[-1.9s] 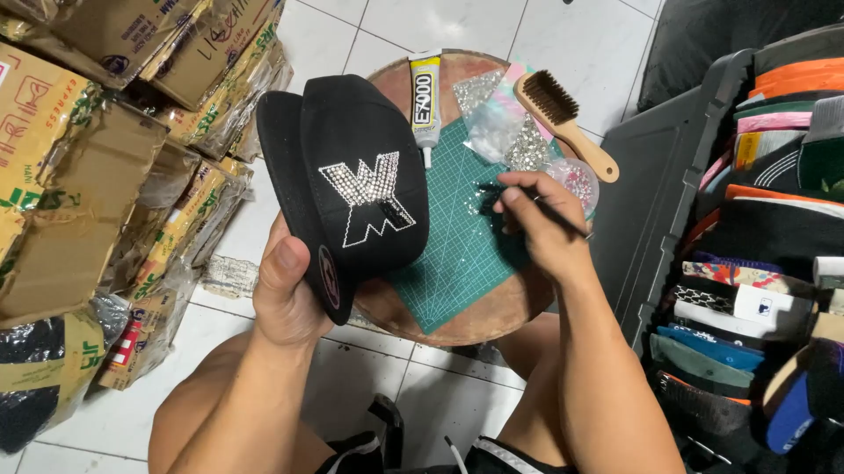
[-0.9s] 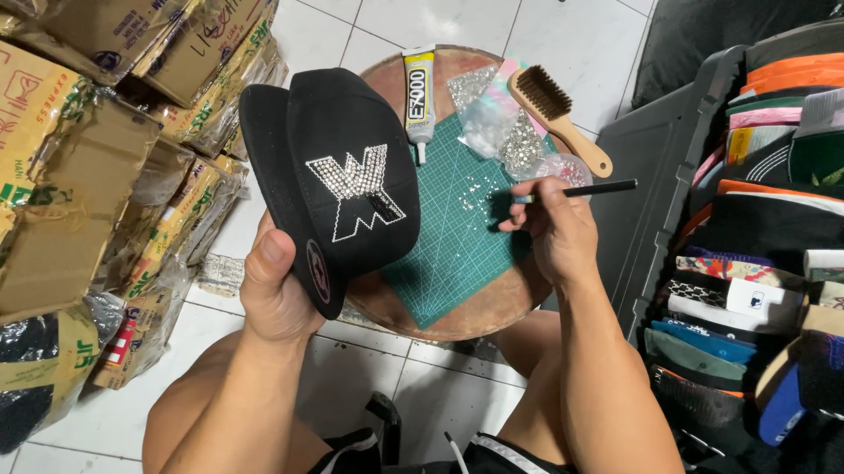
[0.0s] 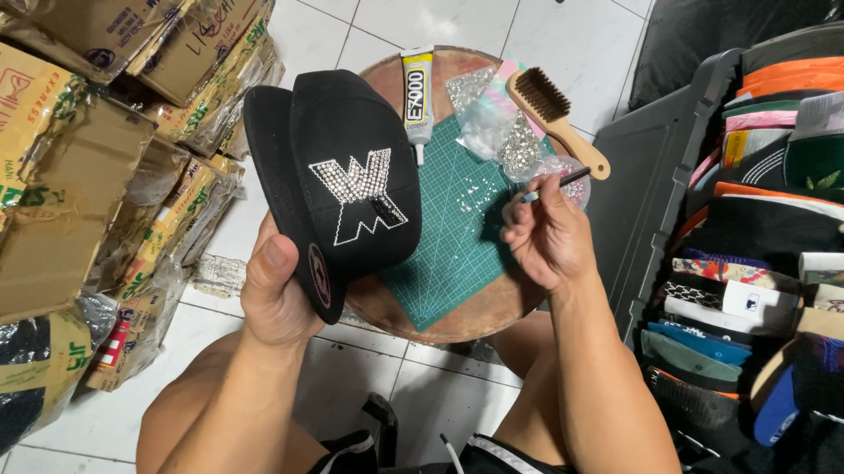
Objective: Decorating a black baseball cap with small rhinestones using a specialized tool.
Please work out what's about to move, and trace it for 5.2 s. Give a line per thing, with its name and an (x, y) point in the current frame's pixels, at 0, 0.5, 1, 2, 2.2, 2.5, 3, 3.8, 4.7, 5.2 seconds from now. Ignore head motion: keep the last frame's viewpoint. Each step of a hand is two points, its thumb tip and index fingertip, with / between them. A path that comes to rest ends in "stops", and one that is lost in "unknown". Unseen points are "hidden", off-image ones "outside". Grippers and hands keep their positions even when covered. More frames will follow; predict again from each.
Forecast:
black baseball cap with rhinestone logo: (338, 187) (337, 184) (333, 184) (333, 182) (334, 182) (338, 184) (378, 217) (408, 259) (403, 251) (405, 250)
black rhinestone picker pen with blue tip: (557, 184) (579, 182) (529, 202) (506, 207) (506, 208) (539, 193) (539, 213) (535, 244) (517, 255) (538, 248)
left hand: (288, 237)/(334, 168) (286, 235)/(335, 168) (285, 232)/(332, 160) (288, 233)/(336, 162) (287, 232)/(338, 160) (292, 231)/(341, 164) (336, 228)/(344, 151) (375, 235)/(422, 198) (373, 234)/(391, 177) (364, 228)/(392, 173)
right hand: (554, 180)/(530, 187) (556, 177)/(547, 169) (504, 204)/(503, 195) (483, 211)/(485, 204) (484, 209)/(486, 202) (516, 192)/(518, 190) (558, 210)/(542, 210) (497, 238)/(506, 233) (478, 244)/(485, 242) (500, 239)/(507, 235)

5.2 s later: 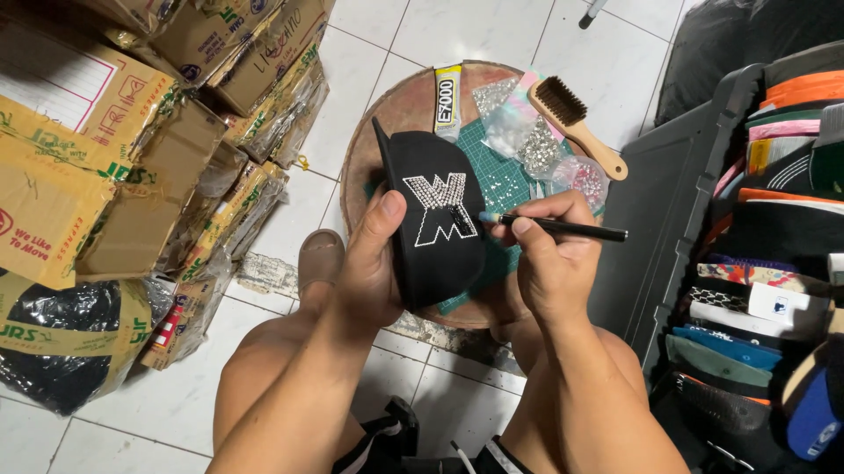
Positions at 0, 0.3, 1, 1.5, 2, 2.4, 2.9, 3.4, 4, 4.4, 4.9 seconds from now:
black baseball cap with rhinestone logo: (433, 216) (432, 215) (432, 213) (433, 208) (434, 207) (432, 209) (432, 206) (430, 199) (364, 181) (373, 201) (398, 228)
black rhinestone picker pen with blue tip: (553, 226) (540, 237) (530, 237) (554, 240) (546, 242) (588, 235) (621, 235) (609, 232) (473, 227) (448, 259) (448, 259)
small metal thread snips: (537, 190) (537, 190) (537, 190) (537, 190) (537, 190) (537, 190) (537, 190) (537, 190) (537, 190) (543, 202) (547, 204)
left hand: (399, 193)/(423, 151) (400, 201)/(423, 158) (400, 204)/(422, 157) (397, 207)/(418, 149) (398, 214)/(419, 150) (385, 207)/(422, 159) (379, 211)/(425, 164) (400, 228)/(422, 152) (293, 184)/(338, 137) (311, 172)/(368, 144) (353, 172)/(399, 170)
right hand: (517, 218)/(525, 216) (502, 225)/(512, 224) (499, 225)/(509, 224) (511, 226)/(523, 226) (503, 230)/(512, 229) (535, 228)/(542, 222) (492, 216)/(523, 198) (517, 202)/(551, 185) (439, 239)/(469, 240) (532, 226)/(546, 222) (548, 207)/(542, 209)

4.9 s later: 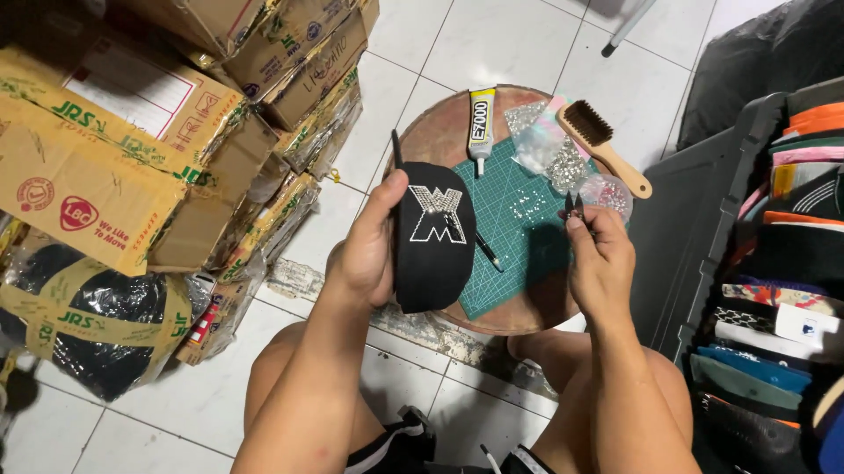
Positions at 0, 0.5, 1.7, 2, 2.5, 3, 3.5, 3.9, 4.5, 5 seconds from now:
small metal thread snips: (575, 211) (513, 236) (541, 245) (533, 265) (513, 317) (527, 303) (552, 265) (569, 239) (507, 248) (493, 246)
left hand: (396, 180)/(435, 180) (431, 189)/(465, 195) (435, 194)/(461, 196) (427, 194)/(453, 196) (432, 195)/(453, 198) (431, 196)/(452, 196) (409, 188)/(445, 192) (409, 192)/(448, 191) (427, 194)/(463, 200) (432, 201)/(462, 205)
right hand: (572, 219)/(566, 221) (495, 248)/(490, 244) (553, 234)/(549, 230) (525, 272)/(524, 276) (485, 330)/(482, 330) (504, 333)/(494, 295) (532, 275)/(529, 228) (543, 241)/(548, 215) (494, 255)/(487, 252) (485, 254)/(481, 255)

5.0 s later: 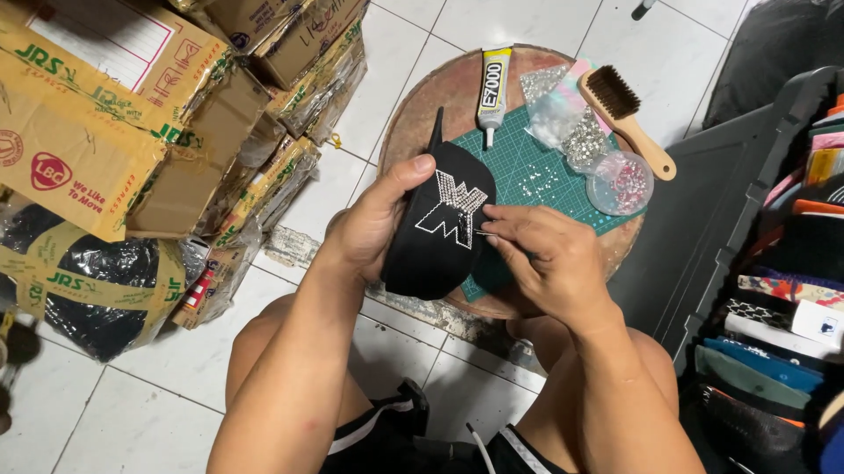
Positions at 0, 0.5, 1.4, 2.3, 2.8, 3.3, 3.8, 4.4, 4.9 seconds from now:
black baseball cap with rhinestone logo: (440, 215) (438, 216) (439, 216) (441, 218) (442, 218) (450, 200) (458, 194) (455, 190) (455, 188)
small metal thread snips: (496, 234) (489, 235) (489, 232) (491, 233) (494, 231) (504, 221) (502, 220) stops
left hand: (432, 172)/(466, 178) (437, 166)/(471, 174) (436, 164)/(472, 176) (438, 165)/(476, 176) (438, 164)/(476, 174) (434, 170)/(462, 160) (434, 170)/(459, 148) (437, 170)/(457, 141) (437, 169)/(457, 141)
right hand: (488, 233)/(483, 235) (490, 233)/(486, 237) (489, 233)/(486, 234) (489, 232)/(487, 237) (493, 230)/(488, 232) (505, 227)/(503, 221) (502, 224)/(500, 220) stops

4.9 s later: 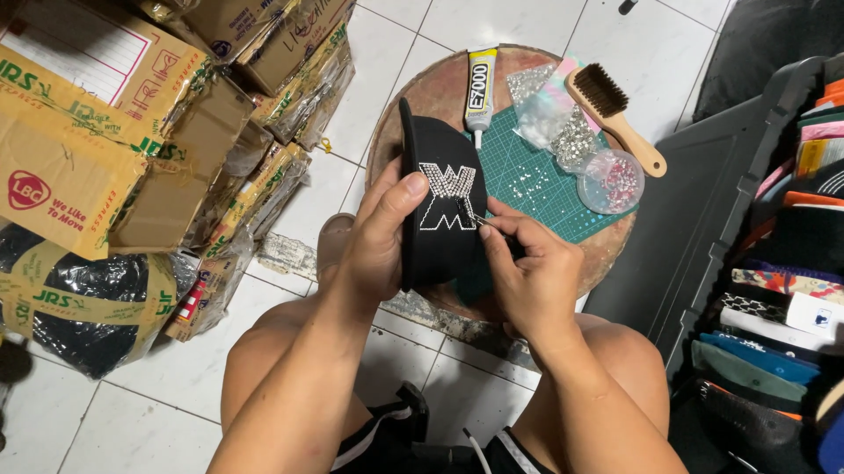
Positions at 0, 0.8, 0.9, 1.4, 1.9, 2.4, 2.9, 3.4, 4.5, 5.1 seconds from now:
black baseball cap with rhinestone logo: (442, 199) (443, 198) (436, 193) (380, 155) (370, 155) (372, 150) (386, 152) (388, 140) (409, 136) (411, 138)
black rhinestone picker pen with blue tip: hidden hidden (479, 229) (479, 229) (479, 229) (507, 194) (515, 188) (629, 152) (628, 184) (612, 187)
small metal thread snips: (487, 225) (491, 221) (559, 225) (556, 218) (574, 225) stops
left hand: (422, 181)/(443, 150) (421, 179)/(441, 148) (410, 178)/(430, 146) (316, 150)/(356, 108) (298, 142)/(342, 109) (294, 136)/(336, 105) (312, 133)/(357, 106) (305, 127)/(346, 99) (326, 131)/(362, 101) (332, 133)/(370, 102)
right hand: (488, 226)/(486, 226) (490, 224)/(490, 224) (530, 207)/(525, 206) (559, 231)/(559, 214) (476, 240)/(490, 227) (472, 231)/(494, 218) (492, 211)/(506, 220) (619, 161)/(626, 151) (566, 195)/(566, 188) (561, 203)/(560, 195)

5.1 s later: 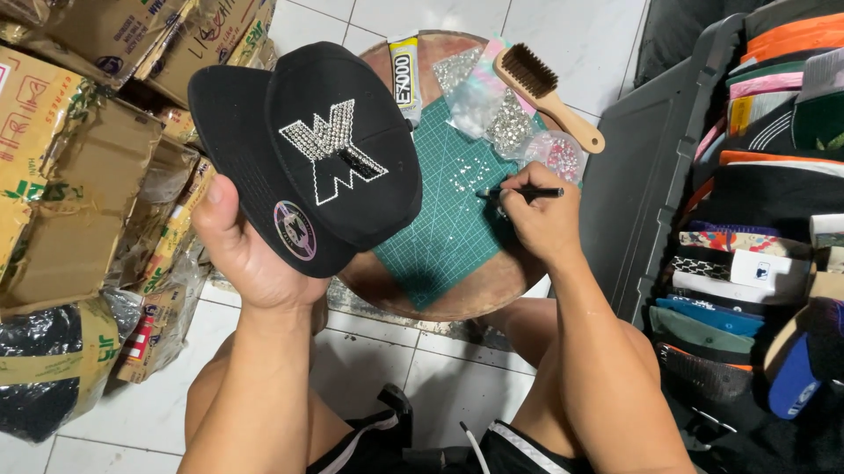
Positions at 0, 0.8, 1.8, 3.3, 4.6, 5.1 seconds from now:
black baseball cap with rhinestone logo: (313, 155) (320, 156) (407, 205) (410, 226) stops
black rhinestone picker pen with blue tip: (524, 192) (556, 181) (558, 211) (529, 257) stops
left hand: (214, 162)/(256, 121) (234, 183)/(274, 112) (358, 216)/(382, 150) (343, 195)/(401, 160) (343, 201)/(396, 162) (348, 203)/(400, 161)
right hand: (506, 191)/(504, 183) (543, 184)/(541, 181) (565, 212)/(546, 199) (496, 257)/(494, 246) (500, 256)/(498, 248) (492, 256)/(491, 250)

